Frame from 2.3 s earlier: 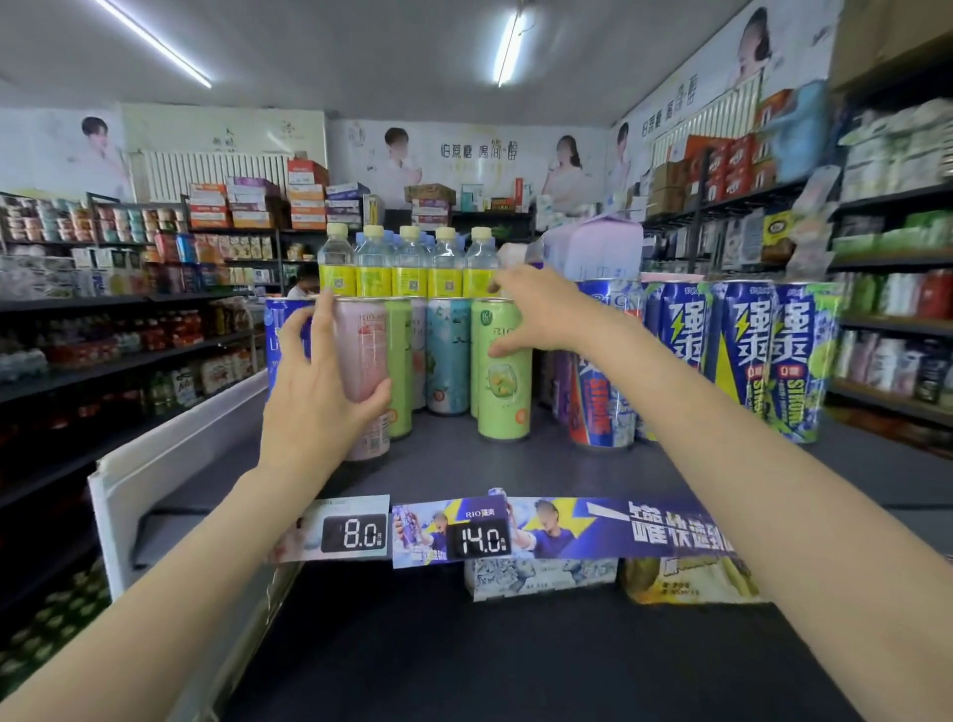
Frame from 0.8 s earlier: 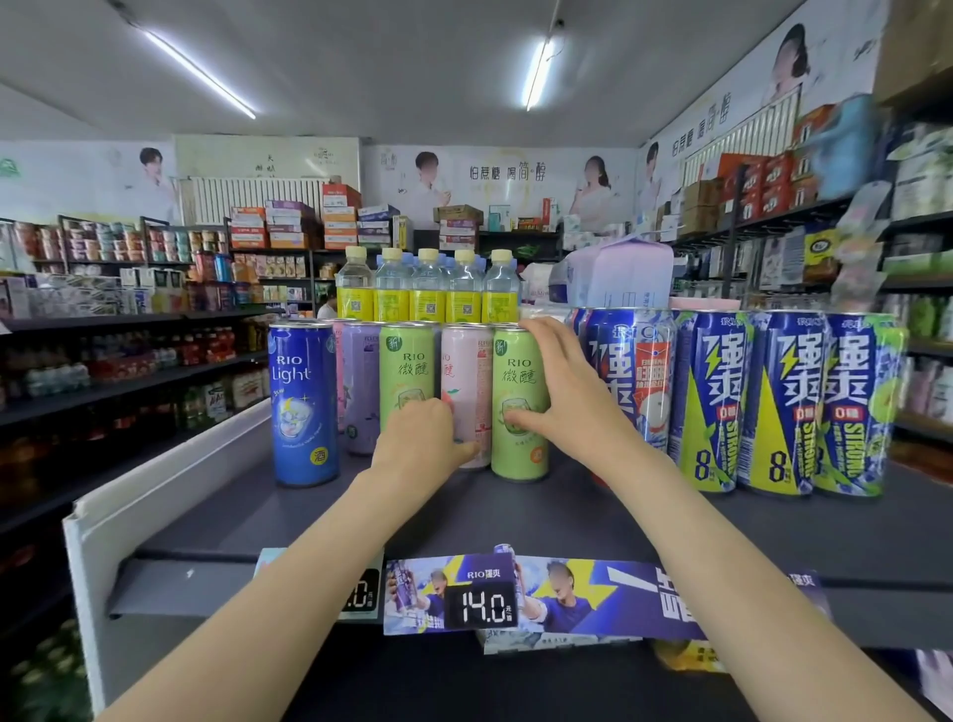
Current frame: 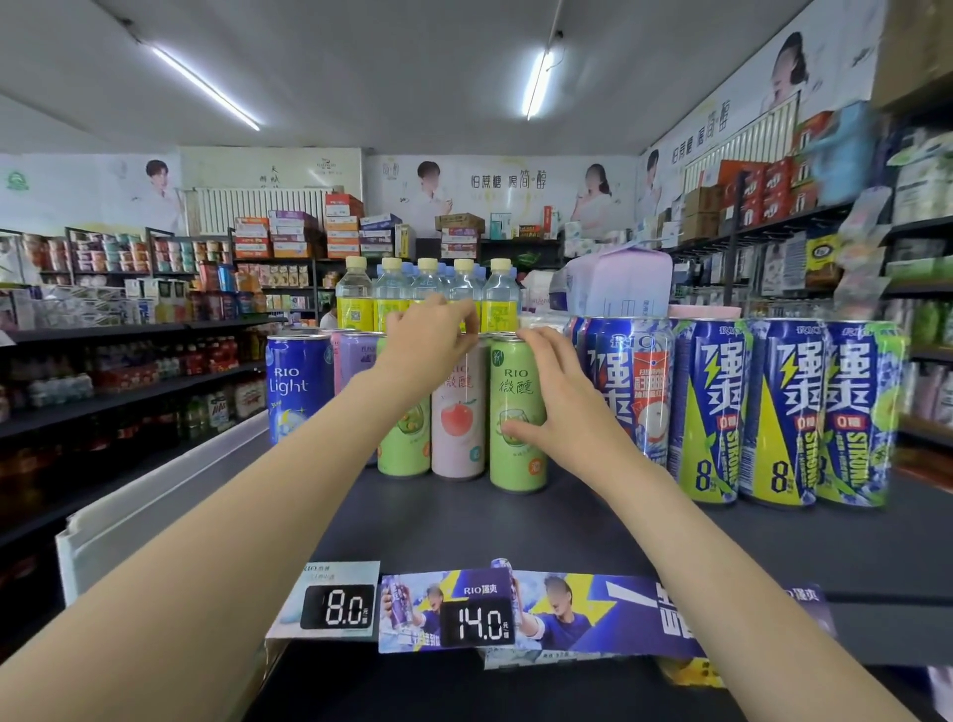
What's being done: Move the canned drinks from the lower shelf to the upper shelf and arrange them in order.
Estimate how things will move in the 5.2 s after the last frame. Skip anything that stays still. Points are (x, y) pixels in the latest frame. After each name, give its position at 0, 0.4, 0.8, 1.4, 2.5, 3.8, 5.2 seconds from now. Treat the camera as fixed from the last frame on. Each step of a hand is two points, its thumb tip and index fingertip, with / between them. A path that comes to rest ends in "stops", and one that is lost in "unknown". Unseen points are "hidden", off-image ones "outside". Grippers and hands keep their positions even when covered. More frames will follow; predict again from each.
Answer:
pale pink peach RIO can: (459, 408) (459, 405) (459, 405) (455, 400) (415, 393) stops
light green RIO can: (404, 414) (404, 414) (404, 414) (404, 414) (402, 402) (453, 409) (456, 408)
left hand: (474, 325)/(470, 324) (471, 394)/(459, 321) (477, 387)/(463, 318) (462, 410)/(447, 318) (423, 425)/(362, 351) (476, 451)/(434, 401) (301, 446)/(269, 404)
right hand: (498, 422)/(514, 322) (491, 447)/(537, 317) (484, 442)/(527, 318) (483, 443)/(532, 319) (490, 441)/(533, 318) (494, 440)/(538, 323) (357, 382)/(336, 330)

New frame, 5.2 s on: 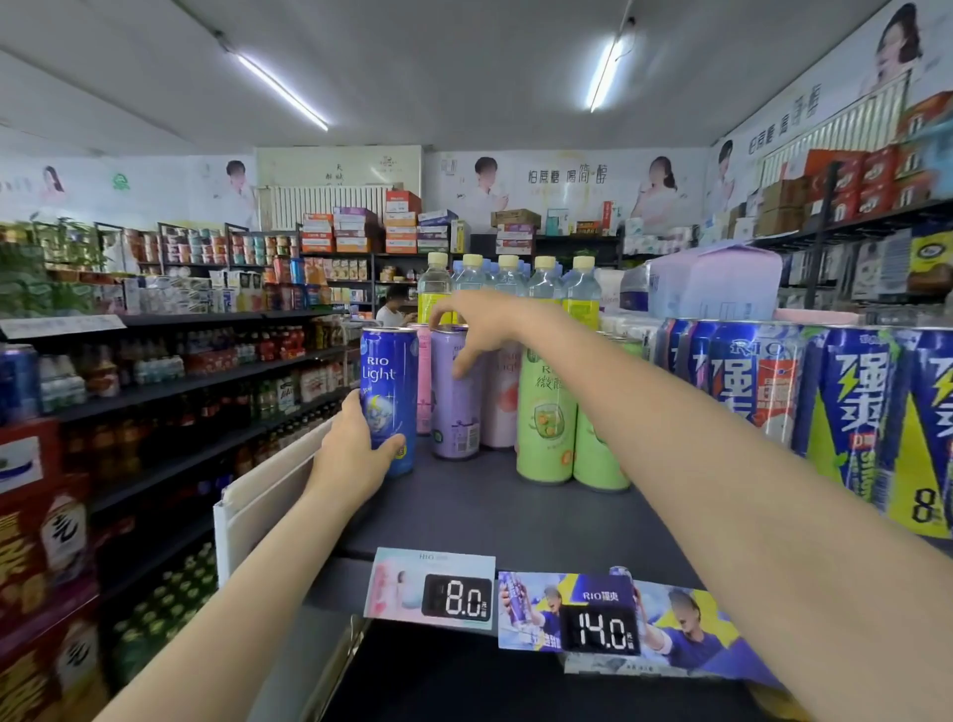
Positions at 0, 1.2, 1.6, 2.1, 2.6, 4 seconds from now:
blue RIO Light can: (389, 400) (388, 400) (390, 402) (477, 407) (492, 405) (493, 404)
purple grape RIO can: (456, 393) (490, 396) (492, 396) (512, 396) hidden hidden
left hand: (398, 436)/(368, 394) (399, 435)/(365, 388) (402, 436)/(368, 391) (482, 448)/(466, 399) (506, 443)/(470, 400) (459, 371)/(406, 343)
right hand: (452, 377)/(430, 325) (495, 372)/(462, 326) (506, 356)/(487, 327) (554, 429)/(570, 324) (543, 422)/(574, 325) (533, 415)/(556, 318)

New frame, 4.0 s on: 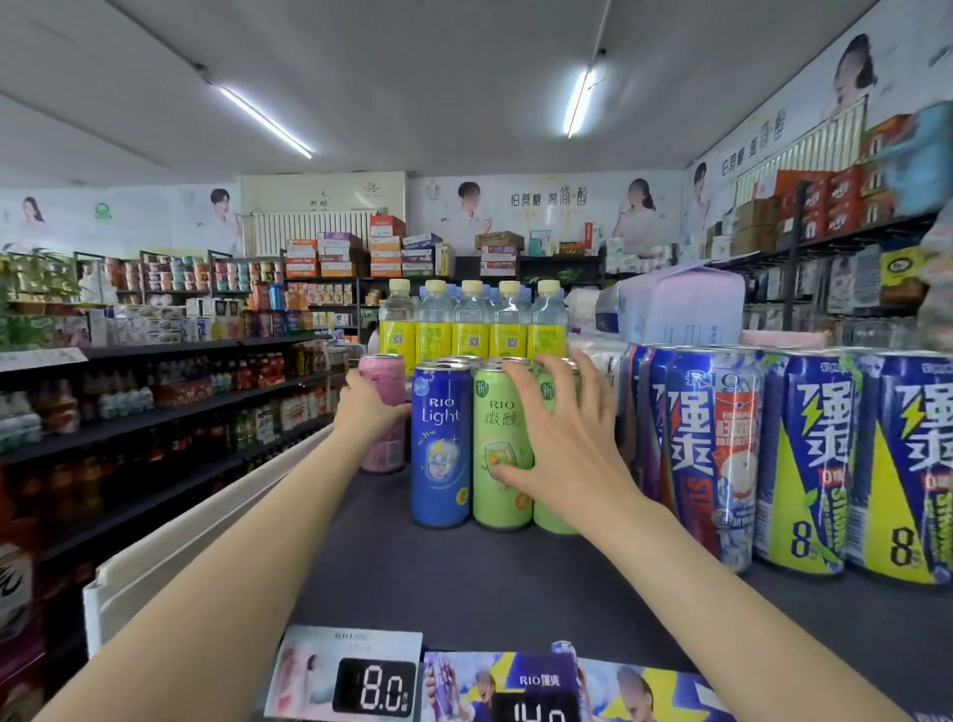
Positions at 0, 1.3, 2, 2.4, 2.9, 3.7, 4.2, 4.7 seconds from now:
pink lychee RIO can: (383, 414) (382, 439) (381, 438) (384, 436) (384, 437) (385, 471) stops
white lion-print beer pack: outside outside outside outside outside outside outside (627, 680)
left hand: (414, 405)/(359, 376) (400, 511)/(366, 459) (407, 518)/(376, 462) (408, 506)/(363, 421) (409, 503)/(354, 404) (359, 505)/(355, 436) outside outside/(525, 690)
right hand: (483, 455)/(505, 350) (490, 457)/(509, 357) (489, 456)/(510, 356) (536, 494)/(547, 345) (534, 492)/(541, 355) (587, 507)/(572, 389) outside outside/(721, 686)

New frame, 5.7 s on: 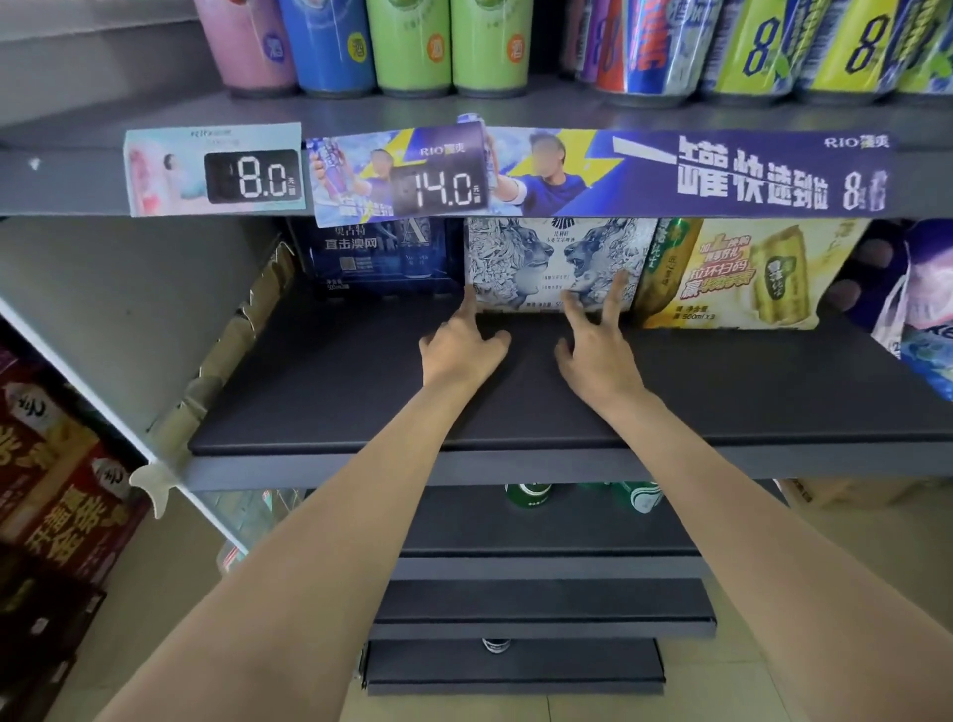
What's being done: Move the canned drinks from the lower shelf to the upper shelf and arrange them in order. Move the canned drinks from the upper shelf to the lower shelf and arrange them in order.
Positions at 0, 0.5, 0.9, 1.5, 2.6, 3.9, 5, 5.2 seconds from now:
yellow beer pack: (743, 272) (743, 272) (743, 272) (743, 272) (735, 264) (763, 278) stops
tall green Snow beer can: (642, 496) (642, 496) (642, 496) (642, 496) (642, 496) (642, 496) (655, 467) (659, 449)
left hand: (497, 329)/(462, 277) (428, 342)/(400, 290) (348, 341)/(330, 294) (355, 323)/(331, 286) (681, 373)/(667, 319) (653, 538)/(682, 519) (607, 470)/(561, 426) (615, 468)/(565, 421)
right hand: (562, 336)/(565, 285) (536, 345)/(534, 287) (385, 321)/(398, 274) (395, 319)/(410, 275) (739, 340)/(816, 298) (788, 492)/(789, 472) (638, 503)/(646, 443) (632, 476)/(643, 432)

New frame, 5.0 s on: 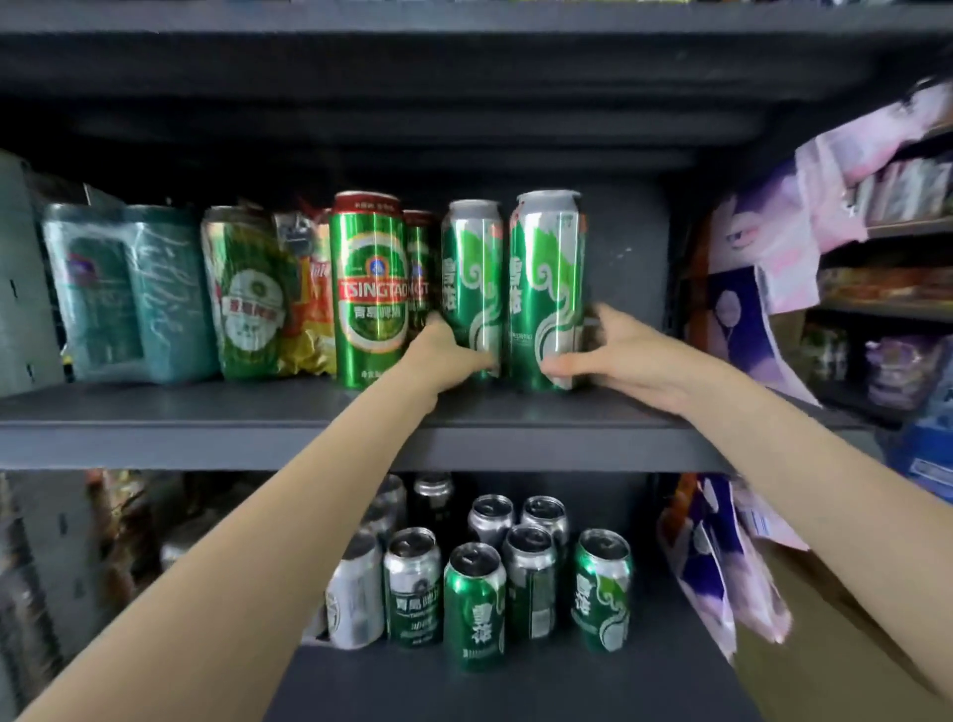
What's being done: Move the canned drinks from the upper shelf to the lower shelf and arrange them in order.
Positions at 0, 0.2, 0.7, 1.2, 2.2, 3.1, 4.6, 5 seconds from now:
tall green Snow beer can: (474, 289) (484, 287) (496, 288) (510, 290) (534, 287) stops
tall green Snow beer can: (546, 290) (559, 287) (564, 288) (574, 289) (591, 281) stops
tall green and red Tsingtao can: (369, 290) (369, 290) (369, 290) (369, 290) (368, 291) (466, 291) stops
left hand: (499, 355)/(439, 312) (513, 355)/(447, 314) (523, 349)/(462, 314) (530, 347)/(473, 315) (338, 299)/(341, 283) (420, 269)/(382, 186) (469, 341)/(454, 223) (467, 355)/(465, 234)
right hand: (540, 376)/(553, 317) (536, 360)/(552, 317) (528, 362)/(563, 321) (524, 358)/(581, 310) (393, 354)/(438, 295) (443, 337)/(470, 184) (542, 336)/(559, 197) (566, 358)/(574, 220)

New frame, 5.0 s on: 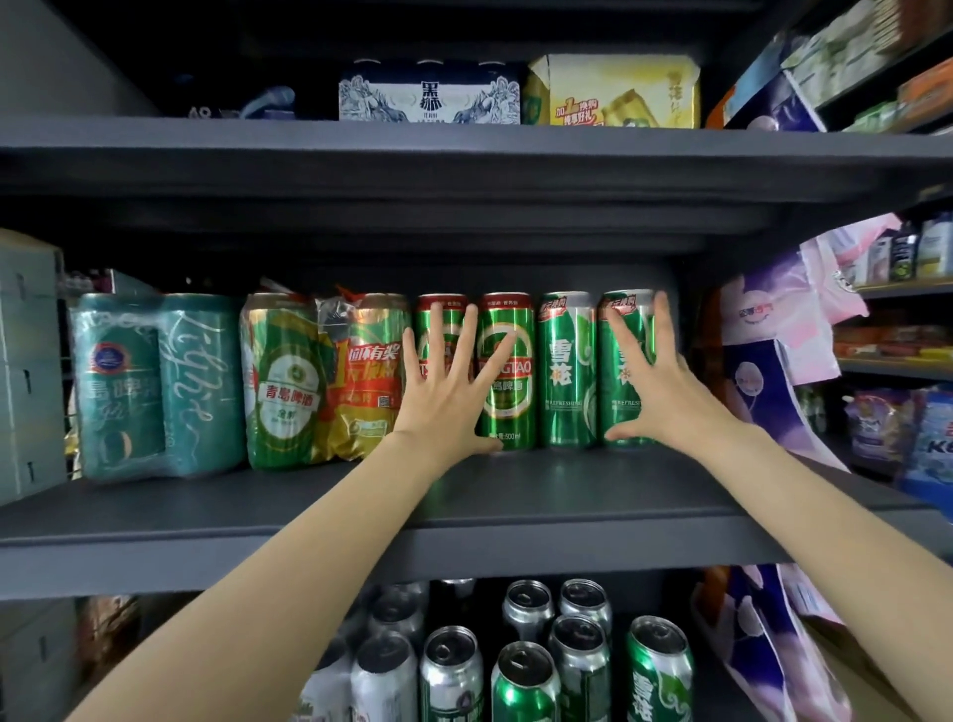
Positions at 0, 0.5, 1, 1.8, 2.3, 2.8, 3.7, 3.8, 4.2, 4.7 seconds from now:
short silver and green Tsingtao can: (451, 679) (451, 679) (451, 679) (456, 694) (458, 703) (462, 652) (454, 637) stops
short green Snow beer can: (526, 688) (526, 688) (526, 688) (526, 688) (517, 707) (520, 704) (473, 691) stops
short silver and green Tsingtao can: (578, 670) (578, 670) (578, 670) (578, 670) (578, 670) (578, 670) (578, 670) (578, 670) (577, 689) (567, 694)
left hand: (509, 437)/(510, 320) (507, 441)/(508, 323) (504, 436)/(555, 377) (527, 708)/(562, 659) outside/(447, 653) (435, 637)/(454, 577) (422, 691)/(401, 607) (421, 691)/(401, 607) outside/(480, 614) (489, 693)/(488, 615)
right hand: (607, 437)/(613, 305) (612, 433)/(641, 399) (585, 423)/(593, 312) (642, 663)/(633, 634) outside/(512, 640) outside/(513, 637) outside/(466, 621) outside/(467, 622) (579, 693)/(548, 606) (559, 712)/(551, 618)

